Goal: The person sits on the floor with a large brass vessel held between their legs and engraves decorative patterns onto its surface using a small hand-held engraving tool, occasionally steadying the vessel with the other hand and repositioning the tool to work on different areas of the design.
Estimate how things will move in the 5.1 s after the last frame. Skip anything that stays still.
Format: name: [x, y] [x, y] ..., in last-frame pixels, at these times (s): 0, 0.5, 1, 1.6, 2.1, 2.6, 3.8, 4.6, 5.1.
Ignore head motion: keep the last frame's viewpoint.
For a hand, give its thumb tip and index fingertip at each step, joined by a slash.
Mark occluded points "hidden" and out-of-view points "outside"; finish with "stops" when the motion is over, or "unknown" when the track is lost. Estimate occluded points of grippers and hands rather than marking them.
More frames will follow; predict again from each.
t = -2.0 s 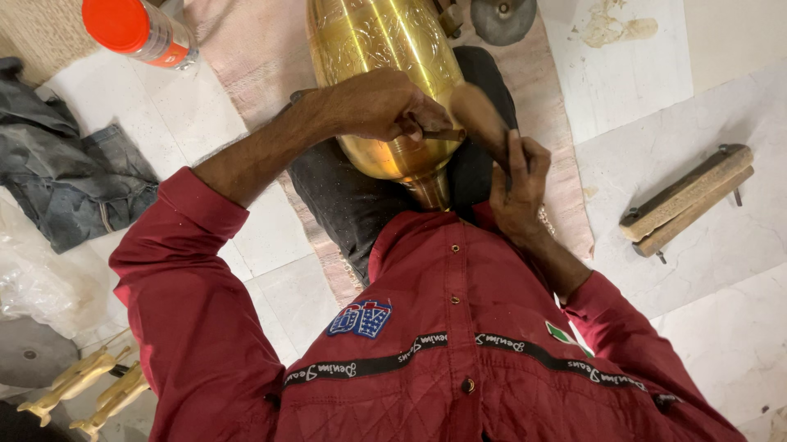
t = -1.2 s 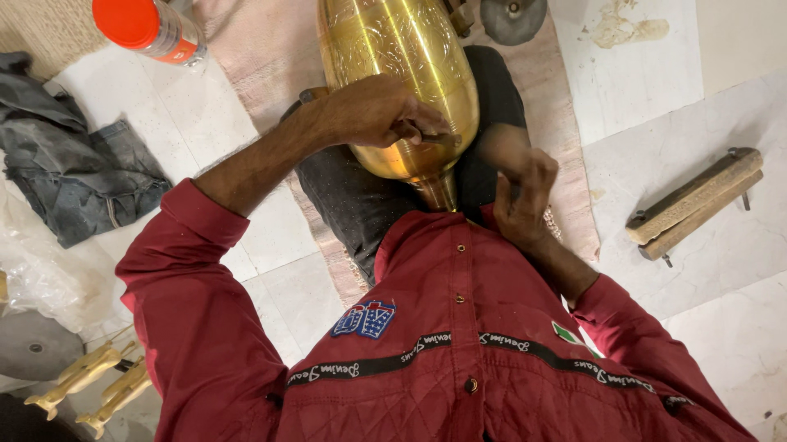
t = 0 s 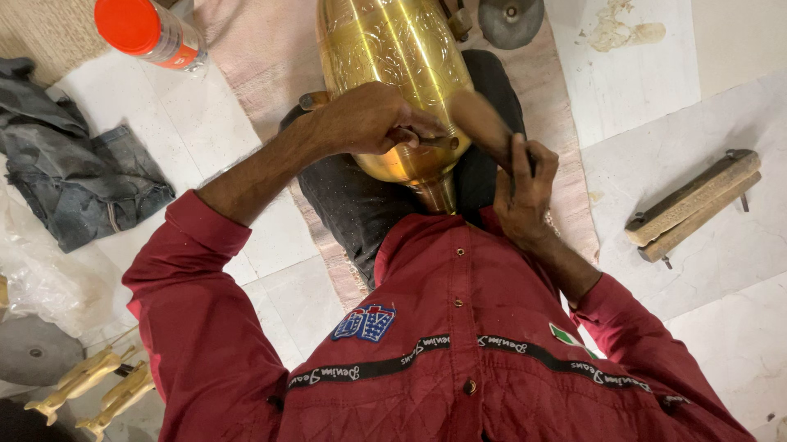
small metal engraving chisel: [434, 141] [427, 140] [419, 138] [416, 137] [405, 131] [400, 115] [350, 99] [301, 15] [302, 8]
flat wooden striking stick: [489, 133] [511, 134] [507, 148] [513, 150] [507, 128] [461, 109] [467, 90] [483, 118] [498, 67]
left hand: [419, 142]/[446, 131] [410, 135]/[438, 129] [410, 142]/[429, 123] [404, 141]/[424, 124] [395, 140]/[417, 115] [391, 132]/[403, 103] [358, 110]/[353, 86] [324, 24]/outside outside/[316, 12]
right hand: [503, 172]/[518, 143] [504, 172]/[519, 147] [502, 170]/[529, 145] [505, 168]/[514, 138] [503, 163]/[520, 128] [499, 158]/[493, 113] [501, 149]/[498, 100] [478, 171]/[490, 127] [449, 111]/[465, 90]

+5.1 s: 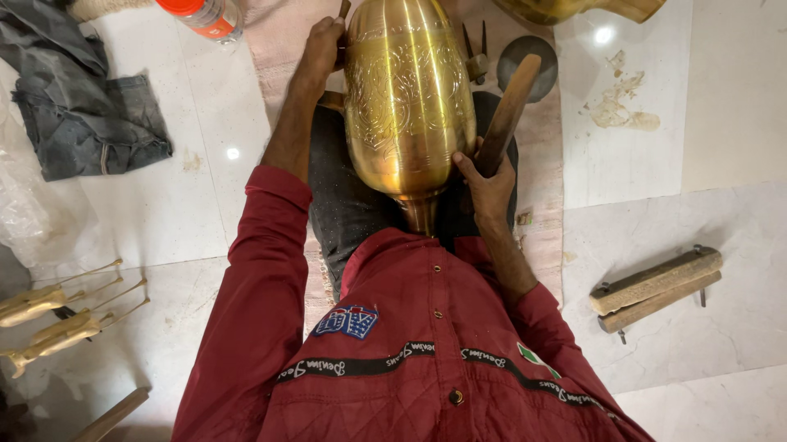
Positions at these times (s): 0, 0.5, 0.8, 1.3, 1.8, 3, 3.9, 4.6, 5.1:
small metal engraving chisel: [342, 17] [335, 21] [333, 18] [332, 19] [337, 15] [471, 116] stops
flat wooden striking stick: [505, 115] [494, 128] [493, 121] [497, 121] [507, 132] [481, 162] [512, 144] [523, 134] [537, 139]
left hand: outside/[354, 24] outside/[351, 16] outside/[353, 13] outside/[350, 16] outside/[359, 15] [453, 128]/[479, 114] stops
right hand: [452, 143]/[472, 129] [475, 108]/[460, 118] [477, 101]/[460, 111] [480, 109]/[468, 114] [484, 142]/[481, 135] [483, 216]/[500, 175] [499, 197]/[530, 158] [503, 188]/[537, 145] [498, 187]/[531, 152]

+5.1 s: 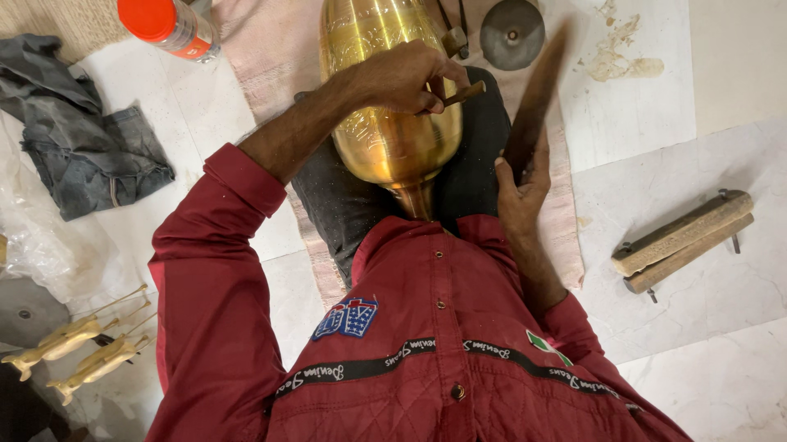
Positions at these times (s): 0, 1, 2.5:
flat wooden striking stick: [534, 104] [503, 107] [535, 115]
right hand: [500, 160]/[528, 120] [500, 162]/[532, 119] [505, 166]/[544, 124]

